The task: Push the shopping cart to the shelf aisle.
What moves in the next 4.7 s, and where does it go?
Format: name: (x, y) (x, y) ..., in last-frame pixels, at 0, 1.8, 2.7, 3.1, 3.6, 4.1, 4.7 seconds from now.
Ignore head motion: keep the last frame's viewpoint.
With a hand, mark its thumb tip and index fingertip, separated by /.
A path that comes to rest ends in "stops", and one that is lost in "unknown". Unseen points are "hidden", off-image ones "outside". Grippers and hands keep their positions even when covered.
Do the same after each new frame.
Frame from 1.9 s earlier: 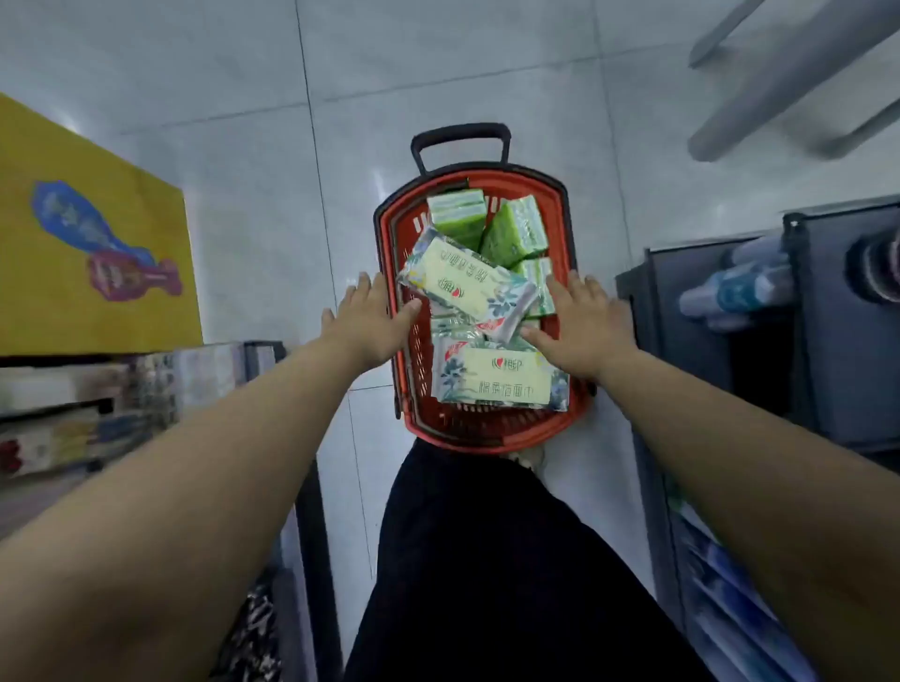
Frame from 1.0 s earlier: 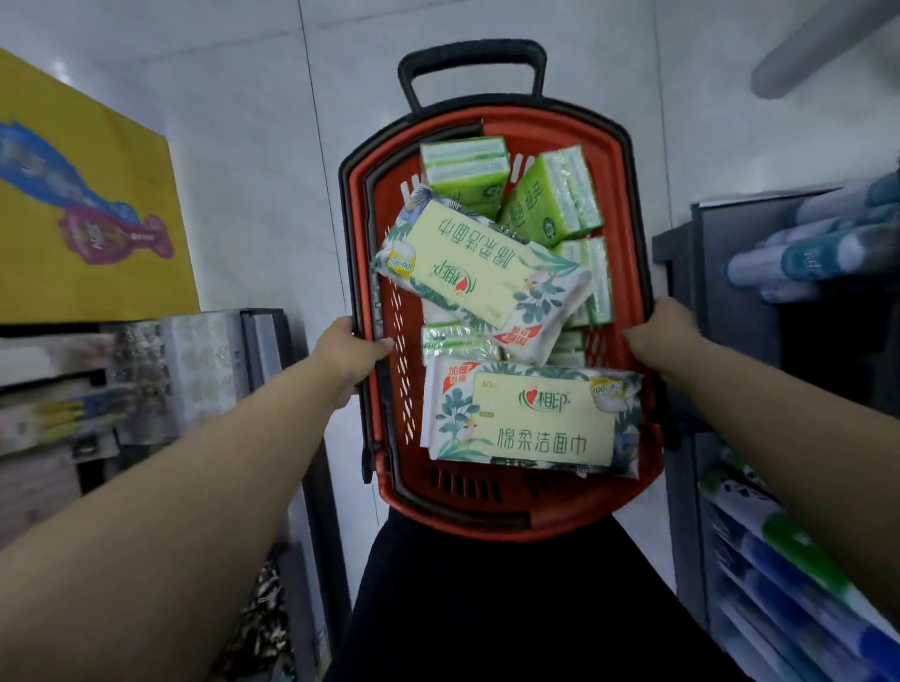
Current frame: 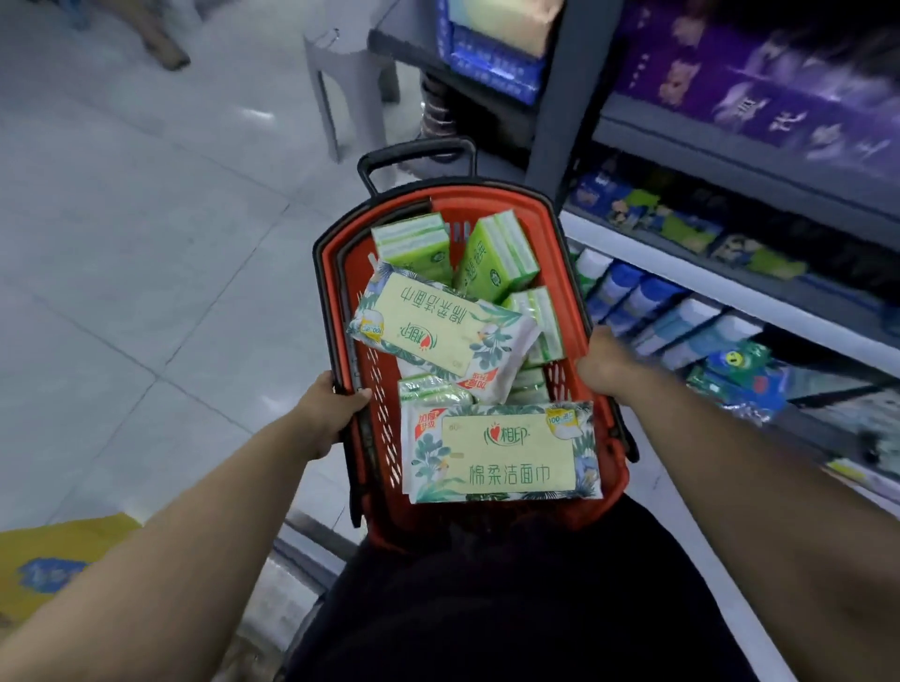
red shopping basket: (467, 363) outside outside outside hidden hidden hidden
leaf-print face towel pack: (442, 330) outside outside outside hidden hidden hidden
leaf-print face towel pack: (501, 451) outside outside outside hidden hidden hidden
left hand: (372, 392)/(359, 379) outside outside outside outside unknown
right hand: (584, 356)/(593, 348) outside outside outside unknown

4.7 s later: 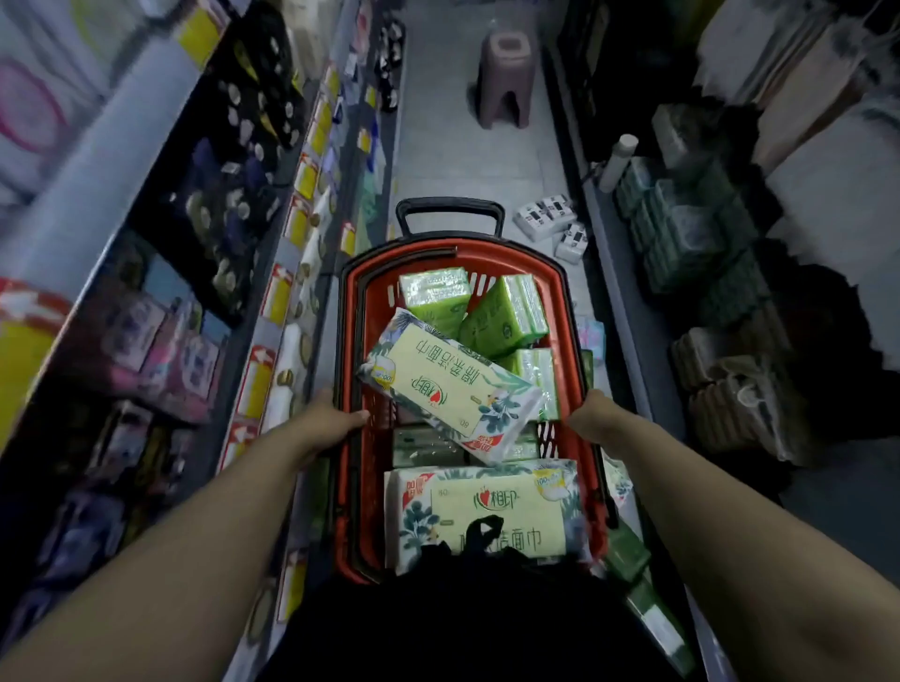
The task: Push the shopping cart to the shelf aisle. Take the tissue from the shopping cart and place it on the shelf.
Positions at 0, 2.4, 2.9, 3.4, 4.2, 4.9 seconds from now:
red shopping basket: (467, 411) (474, 187) (476, 174) stops
leaf-print face towel pack: (449, 384) (469, 190) (465, 171) (457, 106) outside outside
leaf-print face towel pack: (487, 513) (481, 207) (474, 189) stops
left hand: (385, 405)/(340, 388) (428, 193)/(424, 194) (467, 159)/(460, 178) (449, 105)/(440, 121) outside outside
right hand: (571, 422)/(574, 415) (518, 185)/(518, 187) (473, 156)/(480, 166) (445, 105)/(446, 124) outside outside

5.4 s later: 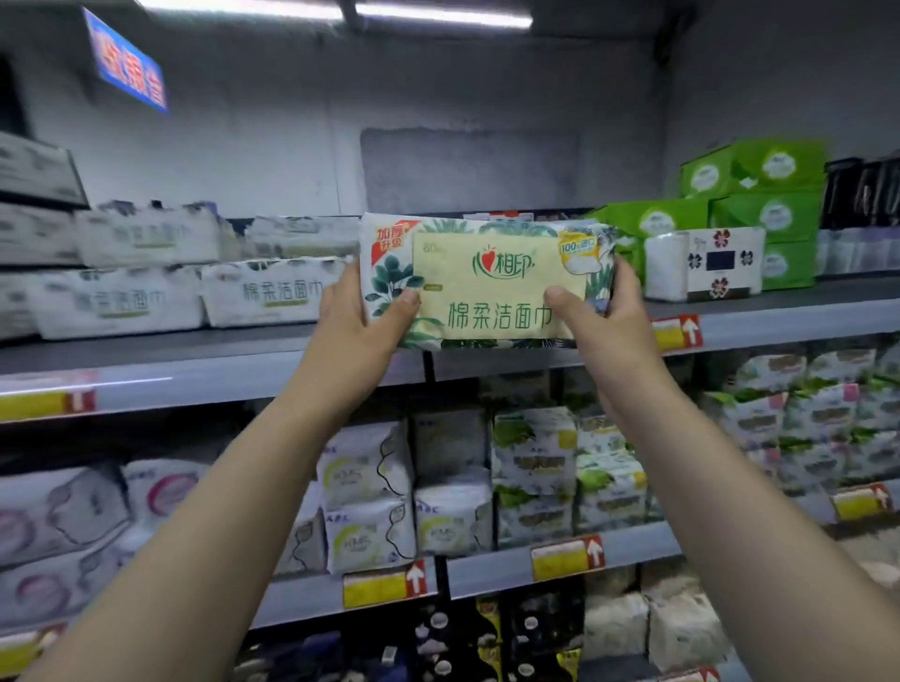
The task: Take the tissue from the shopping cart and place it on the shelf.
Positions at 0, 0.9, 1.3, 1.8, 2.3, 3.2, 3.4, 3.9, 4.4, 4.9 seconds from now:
leaf-print face towel pack: (487, 281) (244, 284) (212, 290) (173, 290) (186, 301) stops
left hand: (425, 284)/(410, 260) (215, 286)/(194, 265) (194, 310)/(160, 282) (203, 307)/(153, 262) (489, 368)/(478, 293) outside outside outside outside outside
right hand: (546, 278)/(599, 243) (295, 274)/(333, 248) (294, 298)/(338, 256) (279, 281)/(333, 243) (491, 368)/(523, 302) outside outside outside outside outside

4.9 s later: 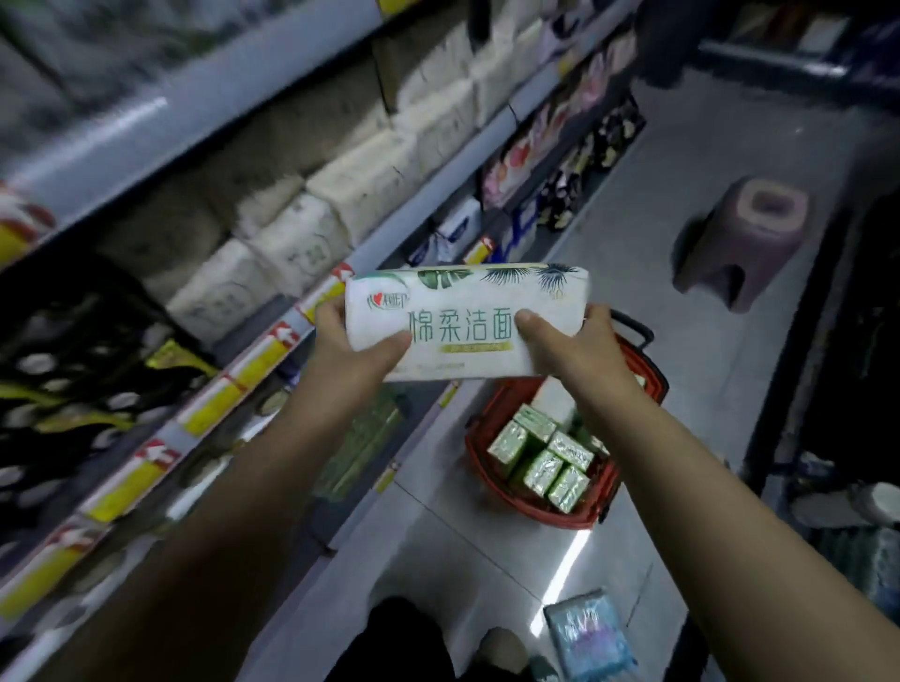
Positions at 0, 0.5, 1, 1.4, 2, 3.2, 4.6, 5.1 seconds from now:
right hand: (515, 306)/(554, 303) outside unknown

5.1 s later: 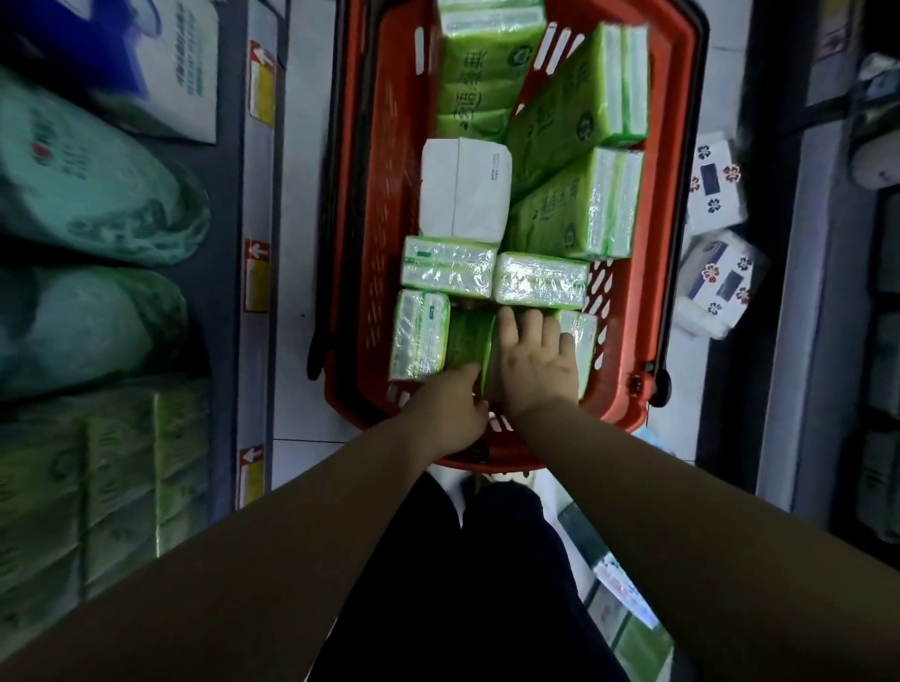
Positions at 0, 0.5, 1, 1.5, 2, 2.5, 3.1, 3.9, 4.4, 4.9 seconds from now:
long green pocket tissue multipack: (492, 359) (511, 333) (491, 221) hidden hidden hidden hidden hidden hidden hidden
left hand: (482, 400)/(484, 383) (436, 333)/(430, 327) (62, 216)/(98, 233) unknown
right hand: (499, 356)/(509, 298) (524, 363)/(602, 281) unknown

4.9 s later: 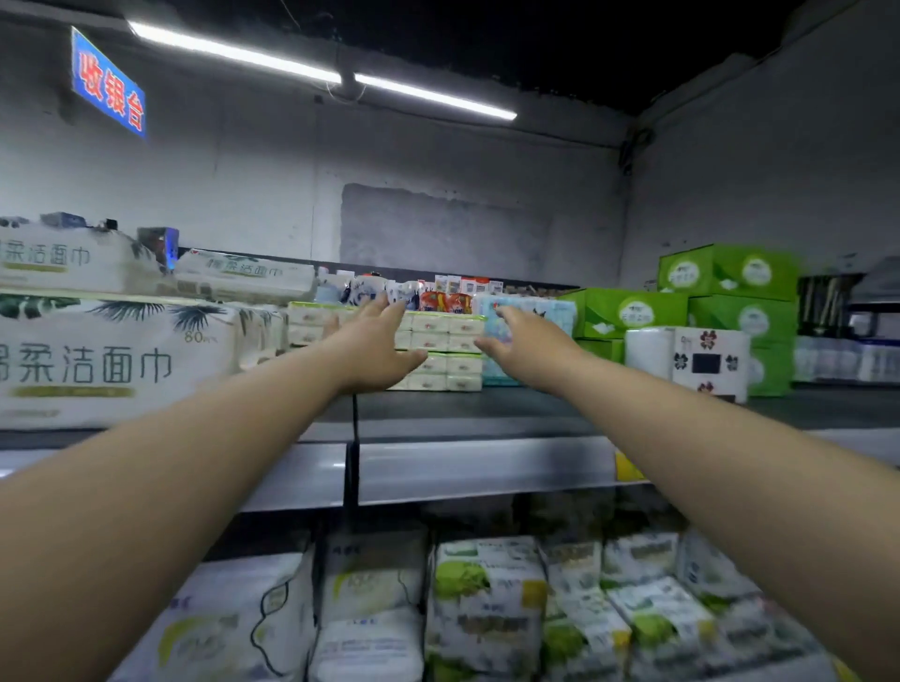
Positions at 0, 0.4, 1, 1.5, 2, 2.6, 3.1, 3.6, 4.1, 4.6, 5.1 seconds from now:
long green pocket tissue multipack: hidden hidden hidden hidden hidden outside outside outside outside (667, 552) (482, 333)
left hand: (426, 348)/(399, 291) (693, 542)/(651, 436) outside outside outside outside outside outside outside (504, 544)/(415, 476) (392, 315)/(331, 302)
right hand: (473, 335)/(500, 310) (704, 540)/(712, 444) outside outside unknown

